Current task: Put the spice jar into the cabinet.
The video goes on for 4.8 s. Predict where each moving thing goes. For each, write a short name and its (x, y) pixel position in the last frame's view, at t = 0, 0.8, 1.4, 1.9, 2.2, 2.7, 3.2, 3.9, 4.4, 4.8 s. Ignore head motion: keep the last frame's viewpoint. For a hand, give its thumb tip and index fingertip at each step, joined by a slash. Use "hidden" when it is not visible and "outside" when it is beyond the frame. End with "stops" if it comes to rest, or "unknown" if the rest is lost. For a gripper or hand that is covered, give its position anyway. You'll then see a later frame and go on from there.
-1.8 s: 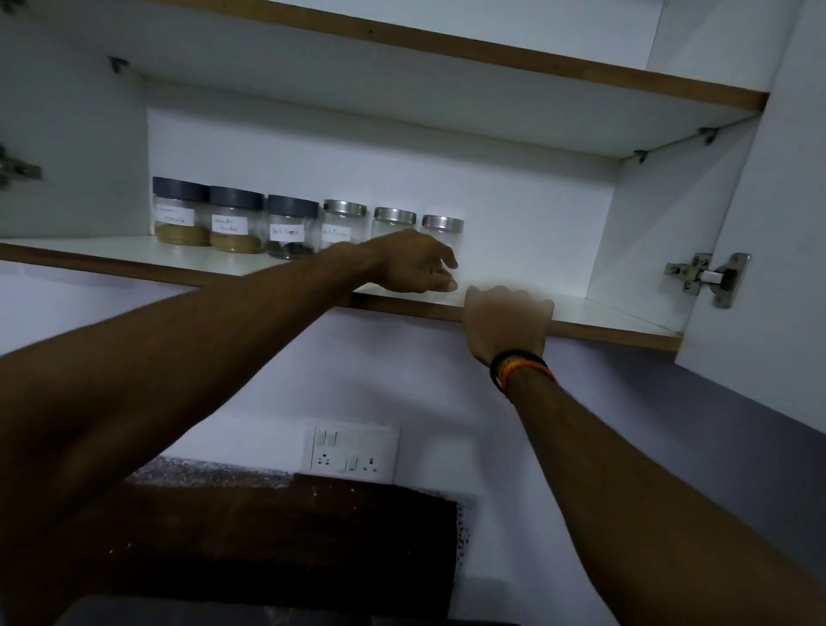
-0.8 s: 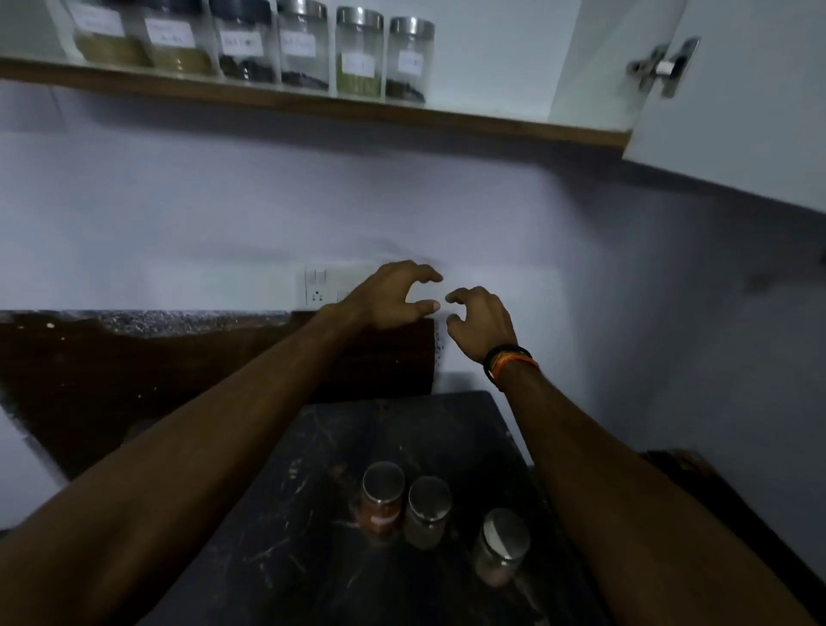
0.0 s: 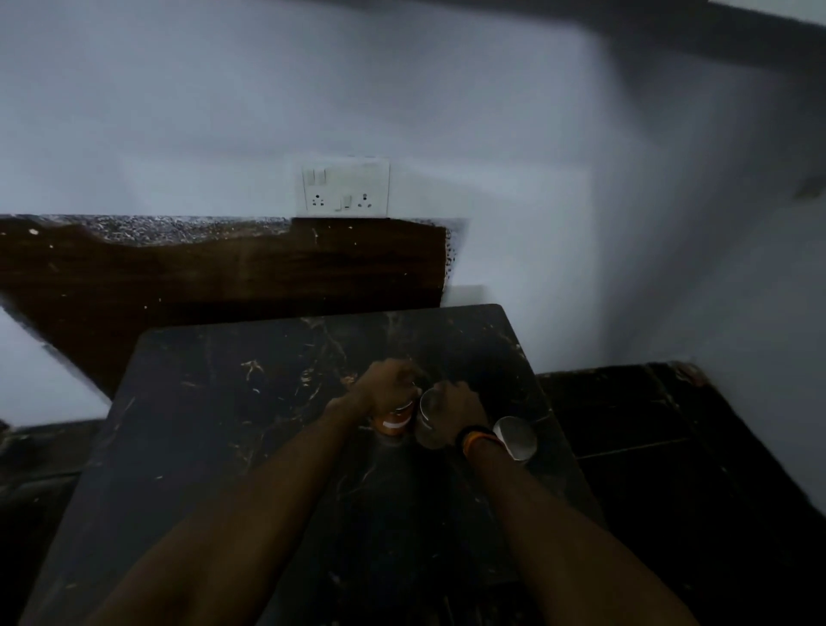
steel-lidded cinnamon jar: (431, 419) (433, 416) (448, 341) (429, 288) (433, 281) (445, 272) (465, 160) outside outside outside
left hand: (415, 390)/(422, 375) (409, 384)/(414, 371) (401, 340)/(415, 341) (406, 302)/(417, 299) (435, 307)/(417, 287) (437, 303)/(421, 275) (451, 201)/(432, 165) (488, 41)/outside outside outside
right hand: (421, 418)/(436, 395) (420, 419)/(437, 382) (452, 342)/(439, 305) (443, 285)/(440, 254) (442, 260)/(453, 249) (454, 244)/(449, 232) (473, 129)/(467, 125) outside outside outside

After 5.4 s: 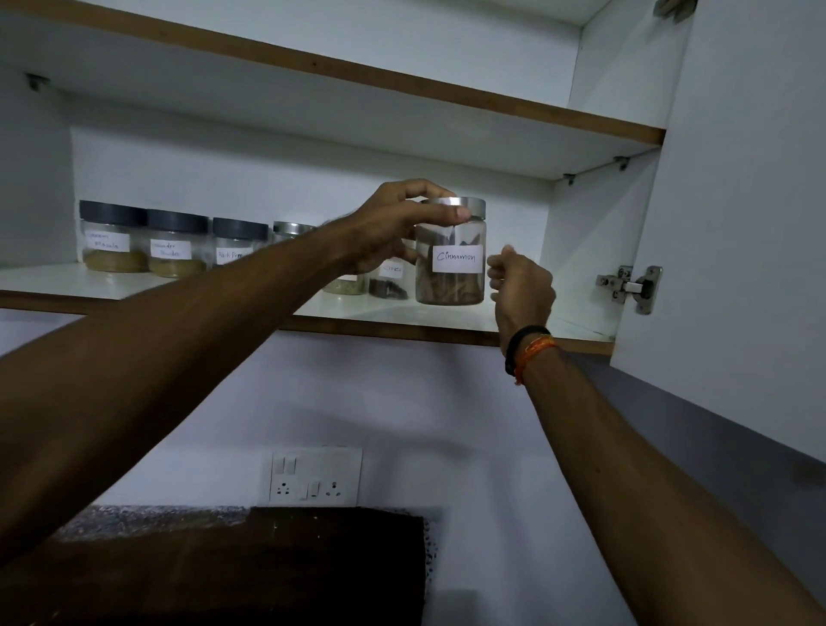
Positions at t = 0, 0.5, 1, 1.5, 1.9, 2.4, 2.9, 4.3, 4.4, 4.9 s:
steel-lidded cinnamon jar: (452, 253) (442, 278) (437, 277) (439, 275) (440, 276) (432, 279) stops
left hand: (459, 215)/(454, 210) (451, 251)/(448, 241) (444, 253)/(442, 244) (443, 255)/(437, 246) (442, 255)/(437, 246) (443, 256)/(447, 232) (447, 320)/(443, 288) outside outside outside
right hand: (511, 251)/(490, 264) (493, 298)/(492, 316) (497, 297)/(493, 317) (497, 295)/(493, 315) (497, 297)/(493, 316) (497, 298)/(495, 320) (484, 320)/(478, 339) outside outside outside

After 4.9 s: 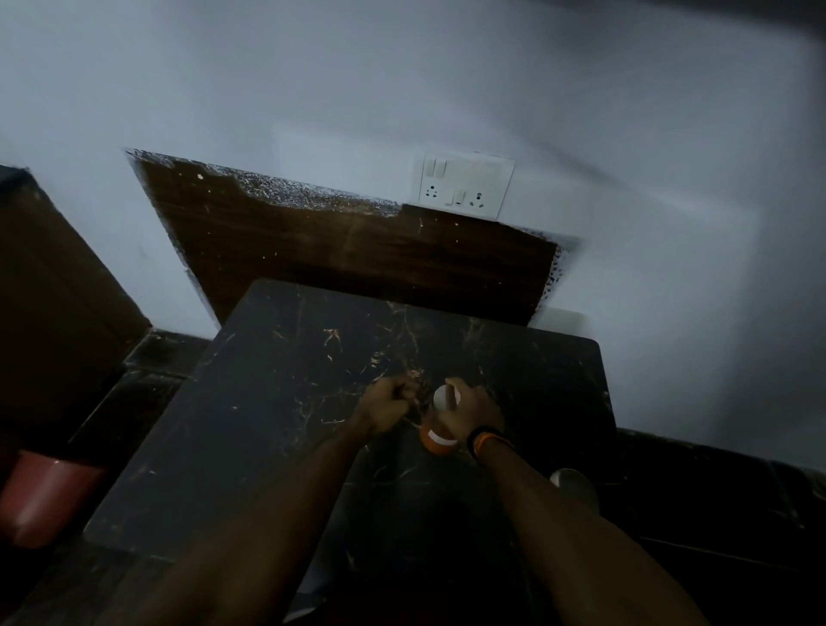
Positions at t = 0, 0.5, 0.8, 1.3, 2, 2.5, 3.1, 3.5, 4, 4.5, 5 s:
red chilli powder jar: (440, 421) (441, 373) (448, 325) (476, 256) (569, 137) outside outside outside outside outside outside
left hand: (406, 404)/(421, 393) (426, 362)/(430, 356) (425, 325)/(434, 315) (450, 261)/(461, 248) (557, 92)/(559, 104) outside outside outside outside outside outside
right hand: (428, 409)/(448, 379) (440, 335)/(450, 332) (445, 281)/(463, 274) (502, 184)/(489, 182) (617, 37)/(601, 42) outside outside outside outside outside outside

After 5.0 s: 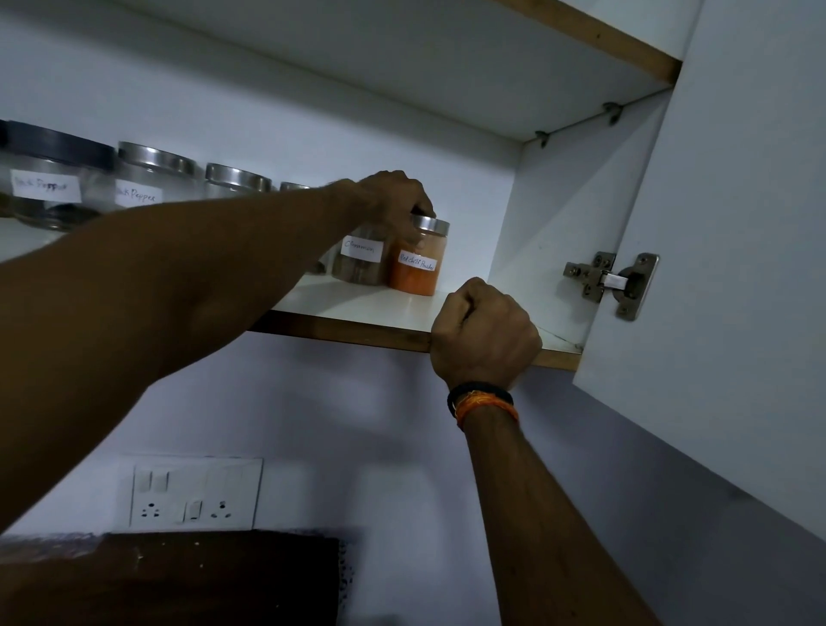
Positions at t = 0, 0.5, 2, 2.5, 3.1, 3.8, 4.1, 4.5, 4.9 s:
left hand: (422, 243)/(425, 224) (422, 239)/(432, 196) outside outside outside outside outside outside outside/(260, 551)
right hand: (467, 292)/(456, 309) (465, 291)/(457, 308) outside outside outside outside outside outside (369, 546)/(372, 471)

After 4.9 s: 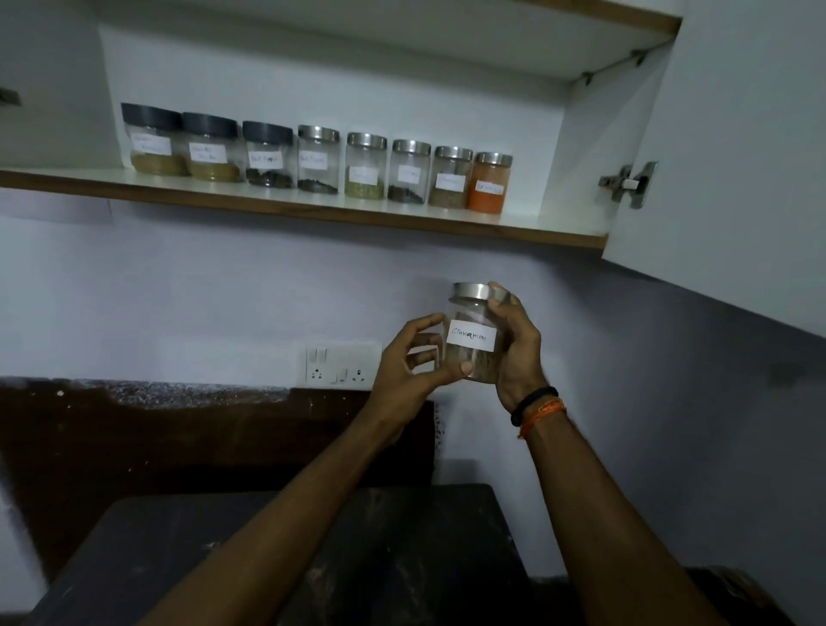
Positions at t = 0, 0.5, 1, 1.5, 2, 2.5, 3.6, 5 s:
steel-lidded cinnamon jar: (474, 333) (512, 241) (530, 228) (545, 190) (534, 166) (527, 190) stops
left hand: (468, 360)/(442, 314) (502, 257)/(482, 218) (542, 184)/(534, 190) (553, 151)/(548, 156) (542, 132)/(533, 130) (535, 166)/(530, 159) (542, 174)/(534, 166) (509, 210)/(504, 187)
right hand: (491, 306)/(483, 292) (532, 211)/(523, 200) (554, 195)/(562, 178) (566, 157)/(565, 166) (587, 194)/(574, 197) (573, 216)/(556, 214) (568, 217)/(555, 225) (562, 220)/(552, 240)

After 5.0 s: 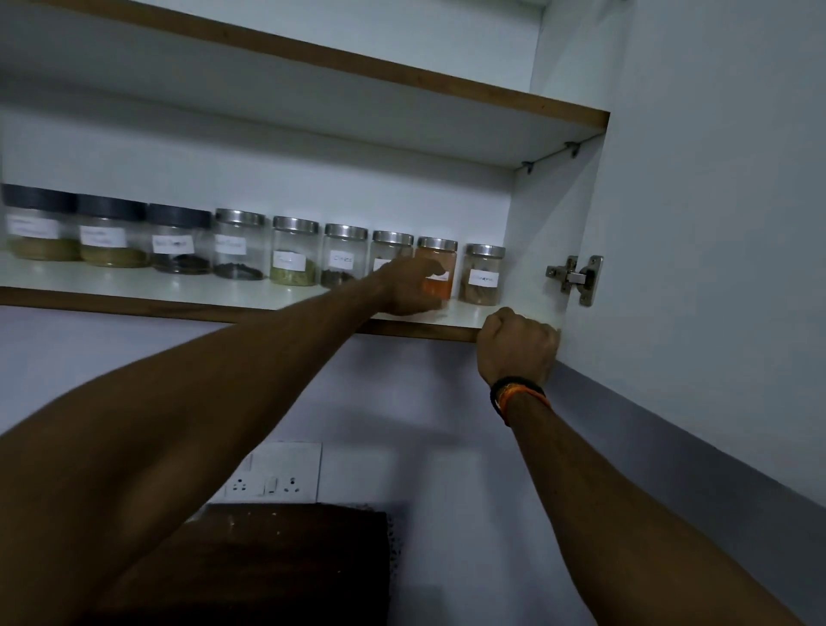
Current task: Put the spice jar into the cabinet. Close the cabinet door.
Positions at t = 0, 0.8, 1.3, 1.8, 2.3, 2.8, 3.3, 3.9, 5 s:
wood-grain cabinet door with white inside: hidden hidden hidden hidden hidden hidden outside outside (16, 10)
left hand: (445, 302)/(441, 275) (120, 302)/(141, 228) unknown
right hand: (505, 315)/(496, 337) (207, 281)/(212, 253) outside unknown

